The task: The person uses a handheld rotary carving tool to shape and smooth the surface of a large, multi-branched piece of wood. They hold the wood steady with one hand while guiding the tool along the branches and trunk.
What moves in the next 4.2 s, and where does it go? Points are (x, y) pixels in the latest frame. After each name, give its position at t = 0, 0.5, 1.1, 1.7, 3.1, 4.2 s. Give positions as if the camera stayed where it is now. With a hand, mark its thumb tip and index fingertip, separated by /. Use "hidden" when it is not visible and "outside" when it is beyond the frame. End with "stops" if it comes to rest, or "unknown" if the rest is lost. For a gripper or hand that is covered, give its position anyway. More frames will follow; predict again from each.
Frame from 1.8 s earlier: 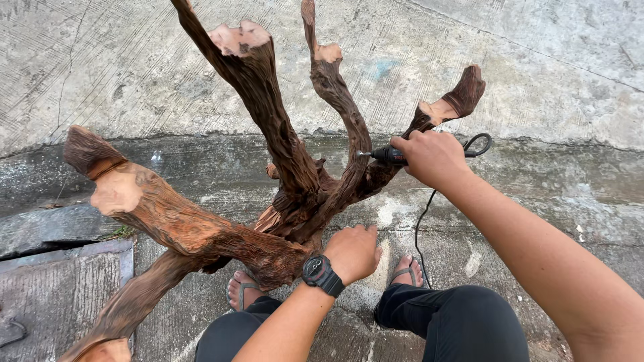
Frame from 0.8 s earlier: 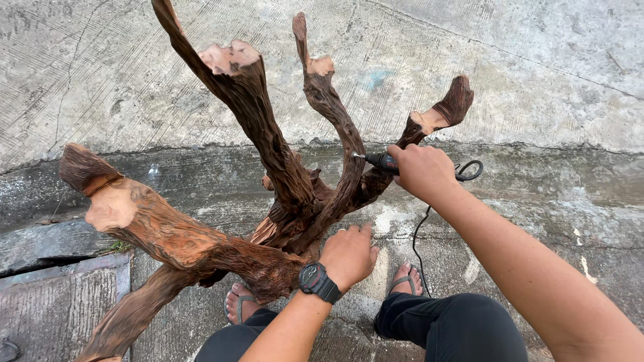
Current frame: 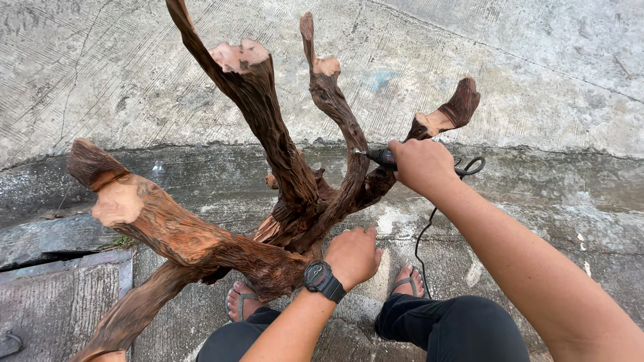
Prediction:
black corded rotary carving tool: (394, 159) (390, 156) (390, 147) (390, 137) (390, 134) (395, 136)
left hand: (380, 251)/(369, 234) (381, 249)/(371, 228) (380, 248)/(369, 227) (382, 249)/(371, 228) (385, 239)/(376, 213) (394, 256)/(387, 242)
right hand: (399, 175)/(396, 152) (391, 161)/(393, 152) (396, 148)/(392, 142) (395, 133)/(390, 134) (392, 131)/(390, 133) (393, 137)/(400, 137)

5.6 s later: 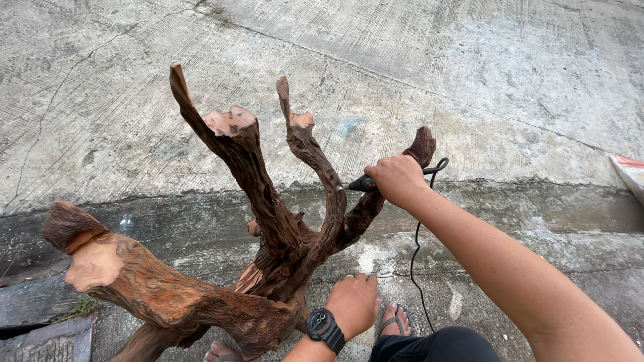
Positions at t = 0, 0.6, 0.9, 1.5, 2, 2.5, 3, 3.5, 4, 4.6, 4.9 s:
black corded rotary carving tool: (378, 181) (379, 187) (376, 193) (373, 199) (371, 208) (371, 210) (367, 219) (367, 221) (372, 216) (366, 198) (363, 194)
right hand: (385, 175)/(380, 180) (386, 182)/(378, 183) (388, 188)/(376, 189) (381, 194)/(375, 196) (381, 206)/(374, 206) (380, 208)/(374, 208) (378, 216)/(371, 218) (380, 219)/(372, 221) (381, 216)/(375, 214) (376, 197)/(370, 196) (368, 192)/(361, 191)

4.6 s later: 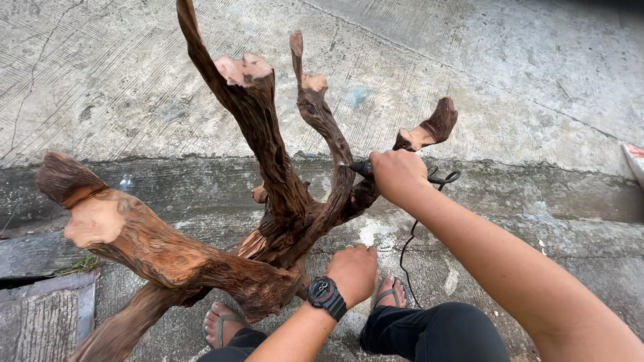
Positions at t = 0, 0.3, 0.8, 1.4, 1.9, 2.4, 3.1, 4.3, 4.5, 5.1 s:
black corded rotary carving tool: (376, 170) (373, 165) (373, 161) (372, 161) (370, 159) (376, 158) (374, 151) (363, 136) (366, 145) (370, 159)
right hand: (387, 169)/(381, 168) (379, 164)/(372, 162) (376, 164)/(371, 160) (375, 161)/(370, 161) (375, 161)/(370, 158) (379, 159)/(375, 157) (378, 148)/(376, 153) (364, 134)/(364, 138) (368, 145)/(369, 147) (367, 158)/(367, 161)

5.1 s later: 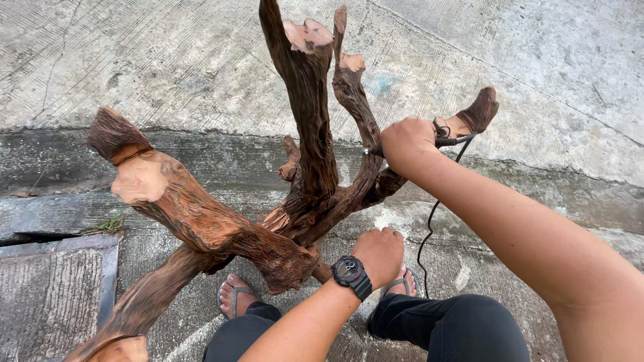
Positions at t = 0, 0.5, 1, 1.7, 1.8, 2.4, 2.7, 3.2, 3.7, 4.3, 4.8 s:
black corded rotary carving tool: (401, 146) (403, 152) (402, 156) (405, 164) (402, 170) (398, 177) (395, 179) (398, 177) (397, 173) (390, 177) (391, 172)
right hand: (398, 144)/(397, 148) (405, 148)/(403, 153) (403, 154)/(403, 158) (409, 163)/(409, 166) (407, 170)/(408, 172) (404, 180)/(402, 179) (403, 182)/(401, 179) (407, 182)/(406, 178) (398, 174)/(398, 174) (385, 179)/(388, 177) (386, 170)/(384, 171)

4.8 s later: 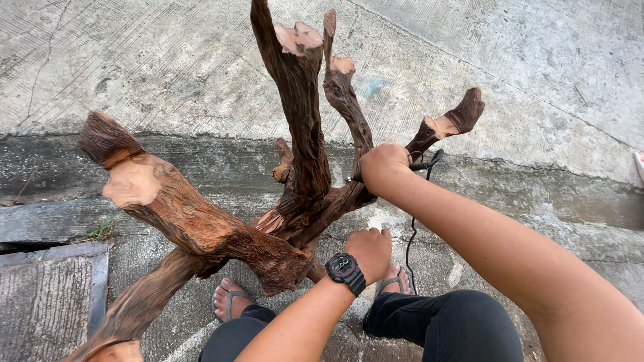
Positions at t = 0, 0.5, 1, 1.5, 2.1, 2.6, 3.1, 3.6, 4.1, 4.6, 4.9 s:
black corded rotary carving tool: (382, 172) (386, 171) (384, 171) (381, 175) (379, 177) (369, 175) (363, 168) (358, 167) (359, 171) (359, 176) (362, 185)
left hand: (386, 252)/(382, 234) (384, 252)/(383, 234) (382, 256)/(378, 241) (384, 257)/(376, 245) (379, 254)/(374, 244) (381, 254)/(376, 244) (381, 255)/(377, 241) (381, 256)/(378, 243) stops
right hand: (378, 170)/(376, 172) (380, 171)/(381, 171) (374, 179)/(374, 166) (373, 177)/(373, 172) (373, 175)/(378, 177) (357, 179)/(366, 174) (348, 171)/(353, 169) (348, 165)/(351, 165) (347, 176)/(348, 169) (347, 181)/(350, 172) (354, 182)/(361, 183)

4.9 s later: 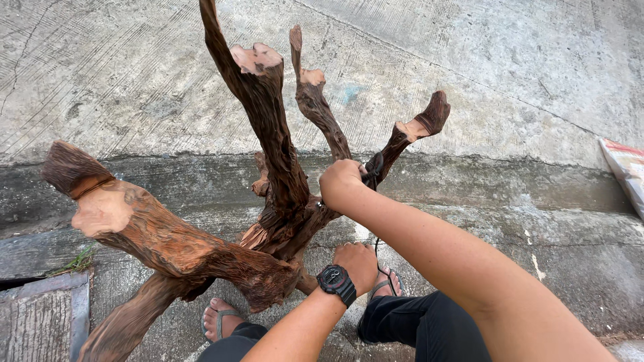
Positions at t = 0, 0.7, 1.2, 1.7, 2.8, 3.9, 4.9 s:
black corded rotary carving tool: (343, 191) (341, 237) (350, 234) (337, 240) stops
left hand: (370, 262)/(365, 252) (340, 281)/(330, 279) (340, 242)/(360, 254) (341, 241)/(347, 250) (344, 239)/(343, 246) (338, 233)/(350, 246) (338, 231)/(349, 244)
right hand: (335, 189)/(342, 189) (331, 250)/(350, 241) (341, 243)/(357, 238) (339, 245)/(346, 247) (339, 249)/(344, 246) (329, 244)/(336, 227) (332, 241)/(335, 221)

